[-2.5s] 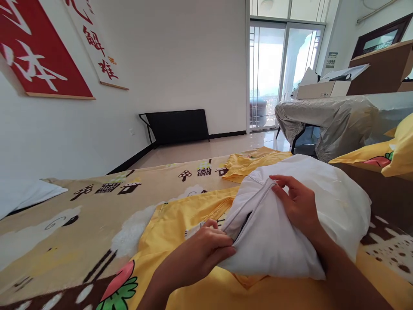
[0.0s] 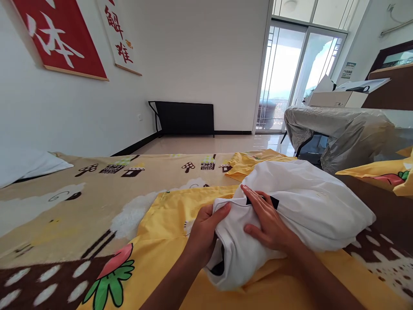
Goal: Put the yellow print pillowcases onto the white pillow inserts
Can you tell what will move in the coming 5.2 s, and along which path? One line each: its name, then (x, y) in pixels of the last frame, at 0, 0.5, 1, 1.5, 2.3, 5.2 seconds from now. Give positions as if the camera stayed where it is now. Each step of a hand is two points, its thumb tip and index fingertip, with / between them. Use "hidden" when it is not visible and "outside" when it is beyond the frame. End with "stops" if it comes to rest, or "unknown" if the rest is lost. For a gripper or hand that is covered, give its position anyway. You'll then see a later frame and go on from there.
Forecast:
white pillow insert: (294, 215) (304, 212) (315, 207) (327, 218) (322, 221) (302, 226)
yellow pillowcase with carrot print: (184, 245) (184, 245) (184, 245) (184, 245) (208, 273) outside
right hand: (244, 226)/(244, 189) (254, 219)/(259, 224) unknown

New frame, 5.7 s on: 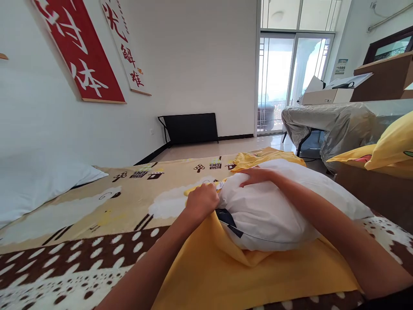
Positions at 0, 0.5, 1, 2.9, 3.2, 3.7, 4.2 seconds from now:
white pillow insert: (287, 205) (304, 209) (304, 204) (302, 202) (302, 202) (289, 188) (282, 189)
yellow pillowcase with carrot print: (242, 267) (221, 273) (229, 260) (226, 238) (225, 220) (232, 217) (245, 215)
left hand: (211, 195)/(213, 197) (226, 171)/(227, 168) unknown
right hand: (241, 186)/(237, 174) (241, 202)/(240, 202) (250, 174)/(251, 174) (259, 276)/(256, 264) (264, 261)/(261, 254) (255, 204)/(251, 196) (213, 218)/(215, 211)

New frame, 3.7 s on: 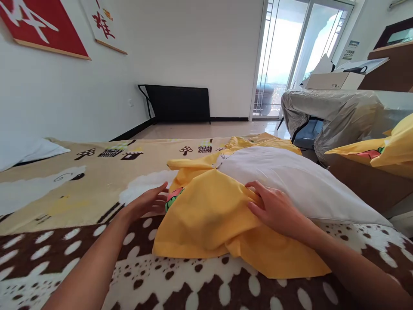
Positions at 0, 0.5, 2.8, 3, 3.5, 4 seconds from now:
white pillow insert: (290, 185) (282, 186) (269, 181) stops
yellow pillowcase with carrot print: (219, 215) (235, 213) (206, 211) (199, 214) (213, 217) (222, 211)
left hand: (173, 185)/(174, 198) (191, 192)/(195, 190) (167, 186)/(165, 201) unknown
right hand: (249, 203)/(245, 192) (196, 217)/(199, 207) (194, 195)/(204, 199) (193, 195)/(204, 200) (202, 184)/(211, 191) (195, 194)/(200, 203)

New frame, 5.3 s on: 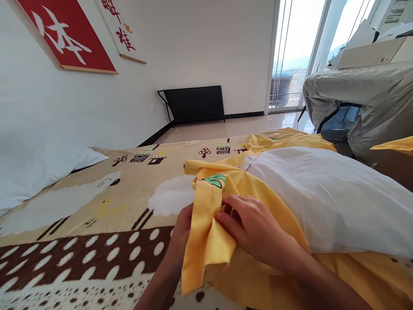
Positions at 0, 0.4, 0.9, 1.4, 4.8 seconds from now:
yellow pillowcase with carrot print: (258, 232) (259, 237) (258, 241) (258, 241) (254, 242)
left hand: (219, 217)/(216, 217) (217, 214)/(216, 210) (217, 215)/(212, 206) (231, 228)/(227, 217) (205, 212)/(203, 233)
right hand: (219, 215)/(225, 222) (224, 210)/(229, 216) (249, 237)/(256, 248) (229, 208)/(244, 215) (222, 209)/(219, 209)

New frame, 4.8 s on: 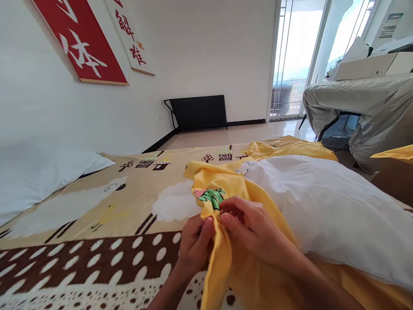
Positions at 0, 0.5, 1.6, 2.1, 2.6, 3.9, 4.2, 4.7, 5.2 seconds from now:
yellow pillowcase with carrot print: (255, 245) (255, 245) (247, 246) (242, 246) (228, 240) (251, 247) (250, 244) (252, 240) (257, 237)
left hand: (209, 215)/(207, 236) (220, 208)/(211, 234) (210, 205)/(202, 218) (191, 200)/(193, 214) (182, 194)/(189, 202) (193, 206)/(196, 195) (188, 204)/(194, 195) (174, 196)/(183, 193) (206, 213)/(201, 215)
right hand: (225, 213)/(222, 213) (221, 219)/(225, 225) (217, 227)/(209, 237) (213, 230)/(210, 237) (238, 204)/(236, 197) (296, 218)/(307, 228) (259, 203)/(260, 197) (198, 218)/(198, 222) (207, 210)/(201, 209)

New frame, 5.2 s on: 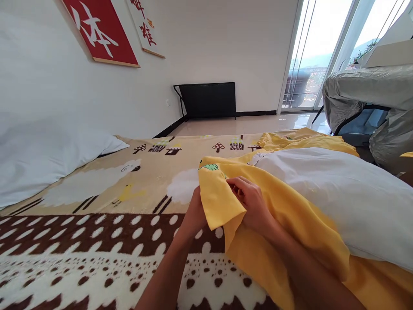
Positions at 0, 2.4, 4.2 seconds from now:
right hand: (229, 193)/(223, 192) (232, 188)/(236, 192) (230, 190)/(232, 195)

